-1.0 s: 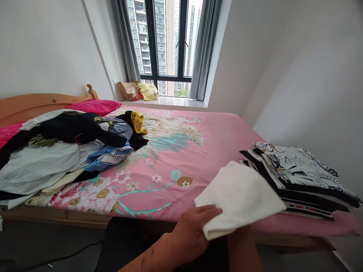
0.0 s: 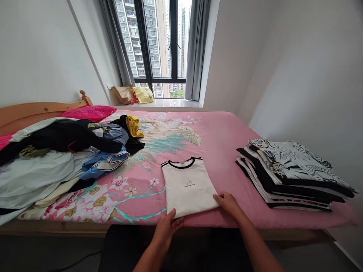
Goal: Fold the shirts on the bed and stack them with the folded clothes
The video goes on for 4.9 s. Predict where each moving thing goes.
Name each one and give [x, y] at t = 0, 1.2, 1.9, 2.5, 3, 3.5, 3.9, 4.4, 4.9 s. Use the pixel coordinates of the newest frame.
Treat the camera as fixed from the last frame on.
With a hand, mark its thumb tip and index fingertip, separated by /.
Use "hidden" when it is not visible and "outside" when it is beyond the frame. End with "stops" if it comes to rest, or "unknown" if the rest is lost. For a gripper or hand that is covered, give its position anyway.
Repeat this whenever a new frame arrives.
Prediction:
white T-shirt with black trim: [189, 187] [190, 196] [190, 196] [190, 196] [190, 196] [190, 197] [191, 198] [190, 188] [189, 185]
left hand: [176, 208]/[175, 209] [169, 180]/[165, 186] [171, 181]/[162, 187] [167, 169]/[161, 177] [167, 167]/[162, 173] [163, 166]/[165, 164] [163, 166]/[166, 164] [166, 163]/[166, 165] [166, 165]/[166, 167]
right hand: [214, 196]/[218, 203] [206, 178]/[209, 182] [204, 179]/[209, 184] [206, 170]/[211, 175] [205, 168]/[210, 173] [205, 162]/[206, 165] [203, 160]/[203, 161] [203, 162]/[204, 163] [203, 163]/[202, 166]

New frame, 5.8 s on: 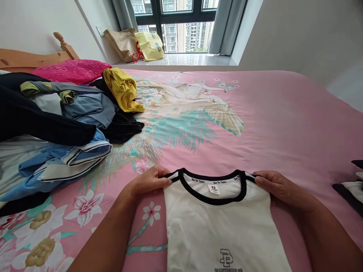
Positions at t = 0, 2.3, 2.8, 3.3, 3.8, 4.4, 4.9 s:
white T-shirt with black trim: [221, 236] [220, 255] [226, 271] outside stops
right hand: [254, 180]/[258, 190] [264, 196]/[259, 206] [269, 211]/[264, 218] [296, 267]/[281, 234] [247, 251]/[256, 218] [243, 206]/[252, 184] [251, 228]/[257, 194]

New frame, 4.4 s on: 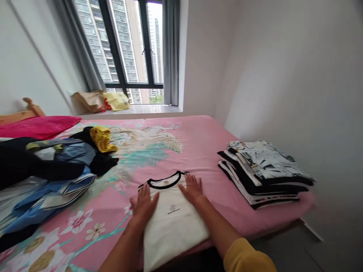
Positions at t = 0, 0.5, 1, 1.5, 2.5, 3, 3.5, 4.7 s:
white T-shirt with black trim: [172, 217] [172, 217] [172, 217] [172, 217] [172, 217] [175, 217] [175, 239] [222, 212]
left hand: [158, 192]/[150, 184] [159, 200]/[150, 189] [155, 243]/[153, 222] outside/[143, 255] [148, 262]/[148, 255] [157, 266]/[154, 260] outside/[159, 271] [190, 207]/[190, 193]
right hand: [180, 184]/[186, 175] [181, 189]/[186, 177] [205, 221]/[206, 204] [212, 248]/[213, 227] [212, 233]/[212, 225] [208, 231]/[214, 241] [208, 249]/[204, 250] [259, 188]/[241, 177]

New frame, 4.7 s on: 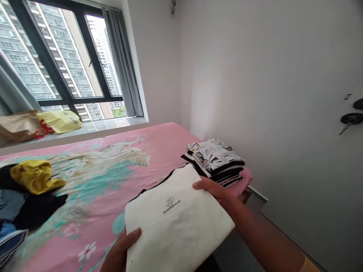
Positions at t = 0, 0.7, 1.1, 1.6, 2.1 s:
white T-shirt with black trim: [175, 219] [214, 152] [214, 153] [213, 149] [214, 149]
left hand: [139, 229]/[148, 211] [207, 147]/[203, 145] [215, 153]/[208, 151] [206, 141]/[204, 138] [212, 150]/[207, 151]
right hand: [194, 187]/[184, 181] [228, 140]/[224, 139] [231, 144]/[229, 146] [227, 138]/[226, 140] unknown

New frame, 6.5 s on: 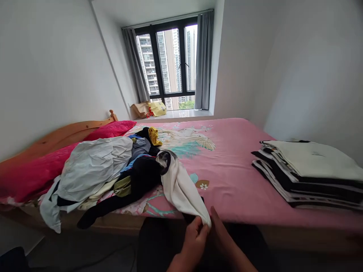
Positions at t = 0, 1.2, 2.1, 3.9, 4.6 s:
cream garment: [180, 187] [196, 201] [202, 166] [203, 161] [179, 157]

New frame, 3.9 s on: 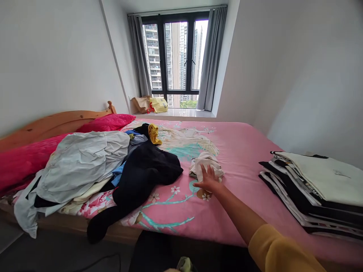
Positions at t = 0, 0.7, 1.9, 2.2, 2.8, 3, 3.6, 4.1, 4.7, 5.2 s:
cream garment: [206, 166] [180, 159] stops
right hand: [194, 185]/[201, 164] [183, 208]/[169, 198] [256, 271]/[238, 263] outside outside outside outside/[287, 258] outside/[257, 262] outside outside

